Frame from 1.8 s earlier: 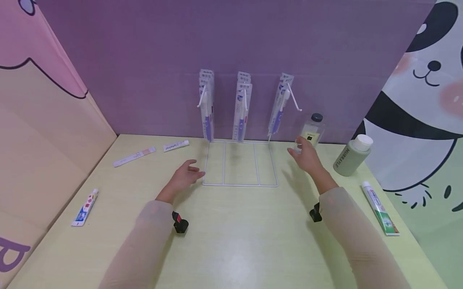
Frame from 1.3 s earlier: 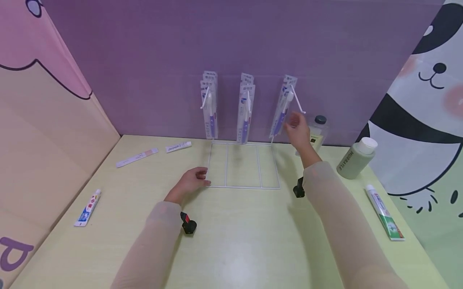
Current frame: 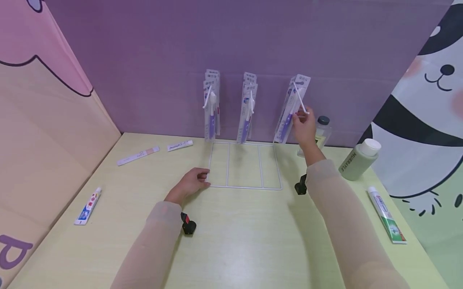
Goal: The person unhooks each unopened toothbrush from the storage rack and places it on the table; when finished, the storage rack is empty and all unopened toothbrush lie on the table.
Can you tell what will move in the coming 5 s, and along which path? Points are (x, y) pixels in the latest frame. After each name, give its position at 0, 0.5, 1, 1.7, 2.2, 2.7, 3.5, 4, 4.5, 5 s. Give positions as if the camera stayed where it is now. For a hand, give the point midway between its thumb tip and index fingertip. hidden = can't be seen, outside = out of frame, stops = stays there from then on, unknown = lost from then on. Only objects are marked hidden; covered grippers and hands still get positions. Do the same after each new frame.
packaged purple toothbrush: (292, 110) (312, 135) (304, 180) (302, 193) stops
packaged purple toothbrush: hidden (286, 105) (286, 105) (286, 105) (286, 105) (286, 105) (286, 107) (308, 114) (317, 169) (317, 191)
right hand: (288, 111) (309, 128) (299, 168) (294, 181) (291, 152) (285, 111) (283, 104) (305, 109) (312, 153) (308, 177)

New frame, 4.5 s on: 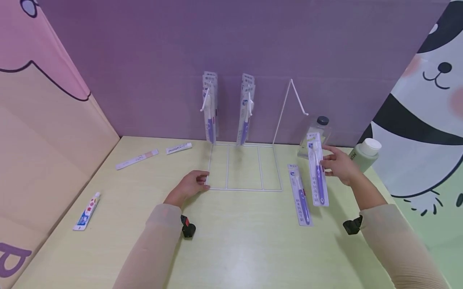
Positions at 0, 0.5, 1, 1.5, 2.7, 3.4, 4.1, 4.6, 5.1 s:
packaged purple toothbrush: (317, 169) (318, 193) (314, 198) (314, 198) (314, 198) (314, 198) (314, 198) (314, 198) hidden
packaged purple toothbrush: (245, 116) (245, 116) (245, 116) (245, 116) (260, 132) (269, 224) (272, 236) stops
right hand: (311, 153) (308, 177) (298, 167) (255, 120) (258, 117) (261, 192) (267, 200) (255, 140) (246, 103)

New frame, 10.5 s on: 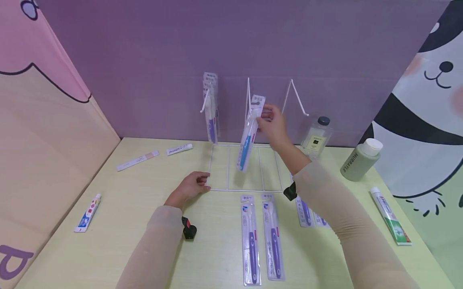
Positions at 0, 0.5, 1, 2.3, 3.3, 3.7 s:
packaged blue toothbrush: hidden (237, 194) (230, 229) (231, 239) stops

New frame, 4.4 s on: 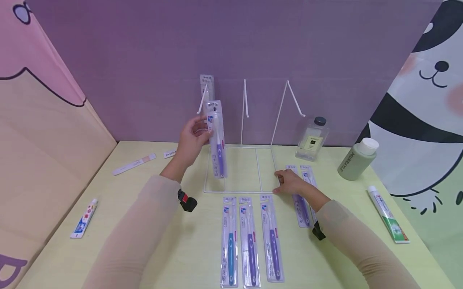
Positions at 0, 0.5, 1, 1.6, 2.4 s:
packaged purple toothbrush: (216, 140) (211, 207) (209, 238) stops
packaged purple toothbrush: (207, 92) (207, 92) (207, 92) (207, 92) (210, 107)
left hand: (204, 126) (204, 180) (202, 209) (196, 166) (199, 105)

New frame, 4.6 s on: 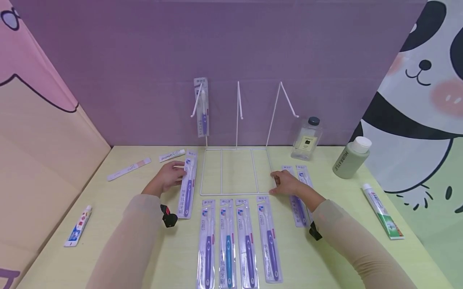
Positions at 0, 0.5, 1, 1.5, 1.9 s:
packaged purple toothbrush: (187, 185) (186, 196) (188, 208) stops
left hand: (181, 168) (179, 166) (192, 127) (199, 122) (203, 127)

